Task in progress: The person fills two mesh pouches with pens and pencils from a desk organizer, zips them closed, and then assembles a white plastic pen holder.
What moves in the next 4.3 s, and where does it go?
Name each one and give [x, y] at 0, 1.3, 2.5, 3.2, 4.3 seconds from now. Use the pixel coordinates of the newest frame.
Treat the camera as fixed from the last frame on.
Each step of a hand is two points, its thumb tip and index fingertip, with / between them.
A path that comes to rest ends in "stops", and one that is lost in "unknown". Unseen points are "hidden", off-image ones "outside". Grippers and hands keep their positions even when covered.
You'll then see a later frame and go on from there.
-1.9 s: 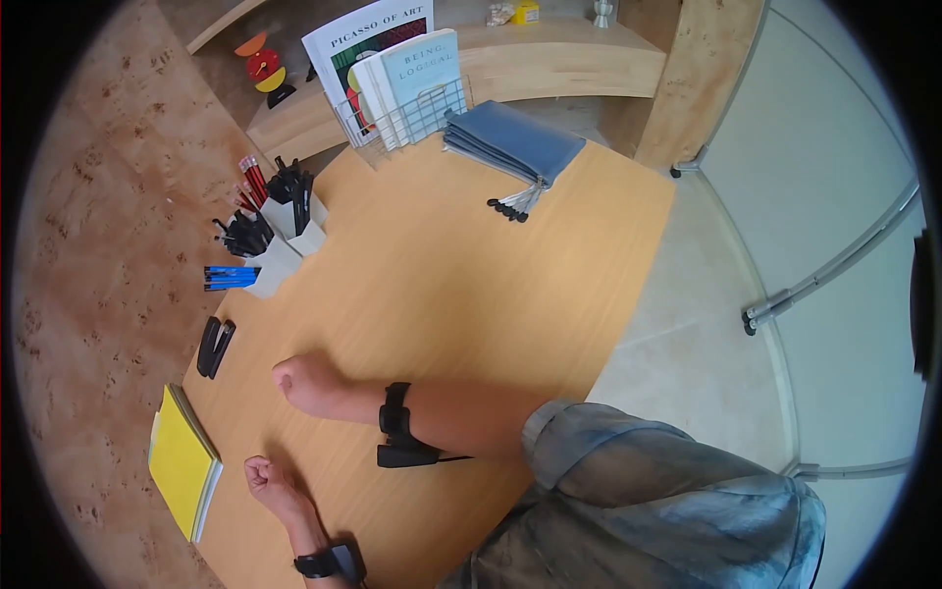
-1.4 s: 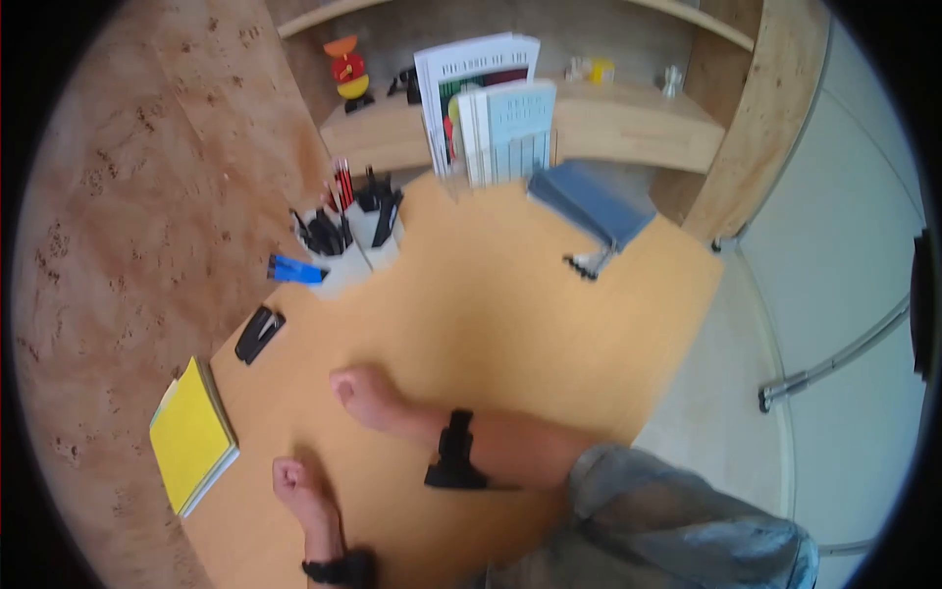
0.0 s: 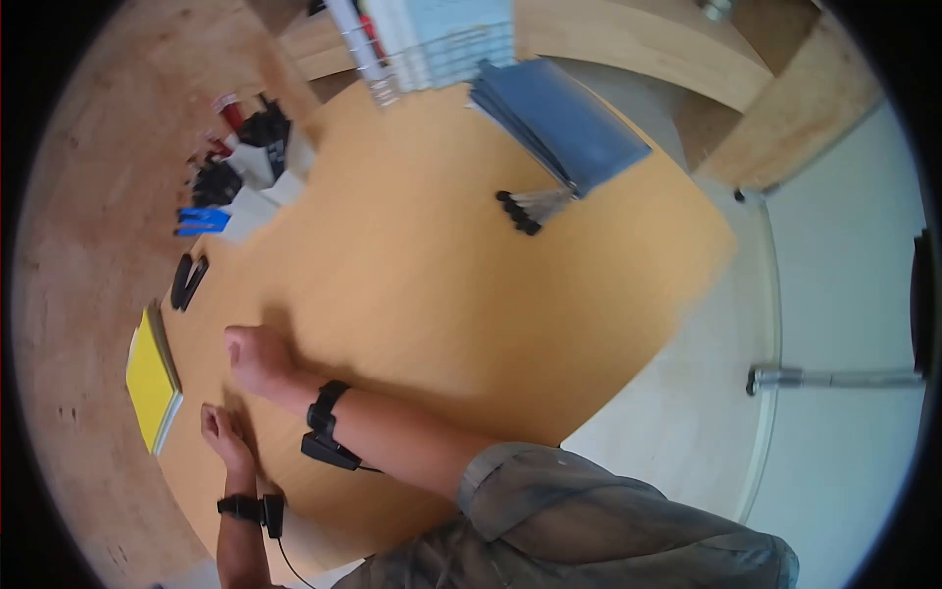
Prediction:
left hand: [220, 405]/[222, 418] [206, 384]/[217, 410] [246, 253]/[212, 248] [257, 230]/[226, 217] [245, 236]/[223, 229]
right hand: [235, 348]/[234, 354] [285, 221]/[292, 207] [292, 192]/[300, 145] [302, 164]/[297, 129] [305, 155]/[298, 132]

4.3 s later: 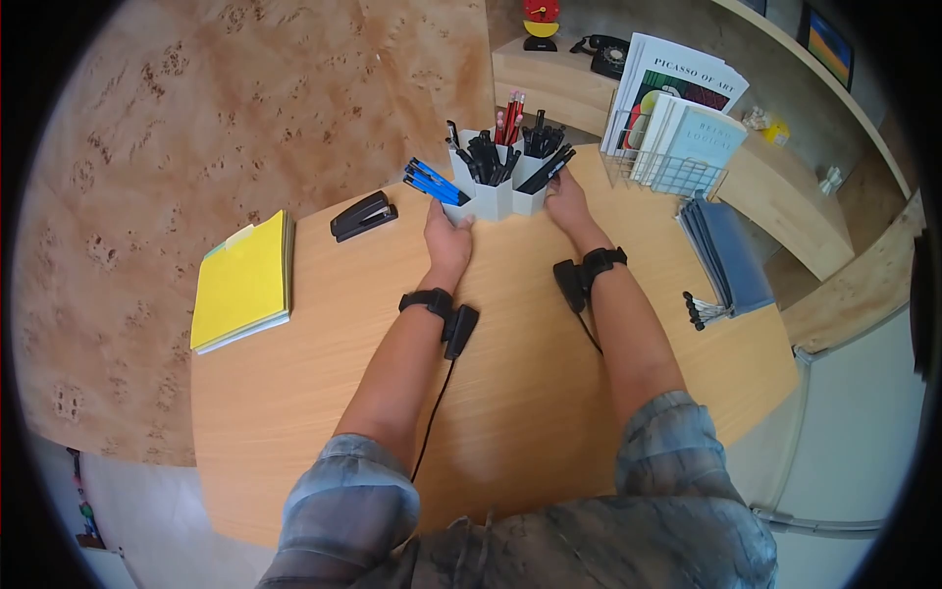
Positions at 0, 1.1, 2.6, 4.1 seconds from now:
black pen: [453, 135] [453, 135] [453, 135] [495, 178]
right hand: [546, 184]/[547, 161] [561, 118]/[554, 114] [536, 90]/[541, 92] [512, 173]/[498, 180]

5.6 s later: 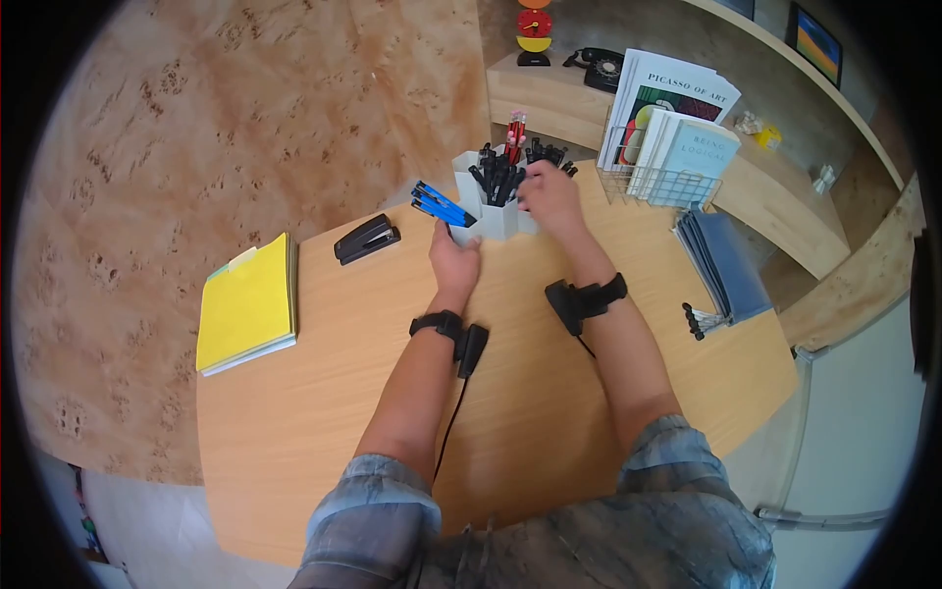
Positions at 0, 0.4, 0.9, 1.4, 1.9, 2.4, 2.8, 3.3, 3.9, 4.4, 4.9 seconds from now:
right hand: [525, 180]/[522, 174] [520, 182]/[519, 167] [558, 182]/[574, 151] [535, 187]/[577, 150] [544, 186]/[569, 161] [577, 164]/[588, 141] [557, 172]/[548, 162] [541, 194]/[531, 171] [527, 207]/[507, 171] [535, 206]/[509, 169] [565, 172]/[553, 152]

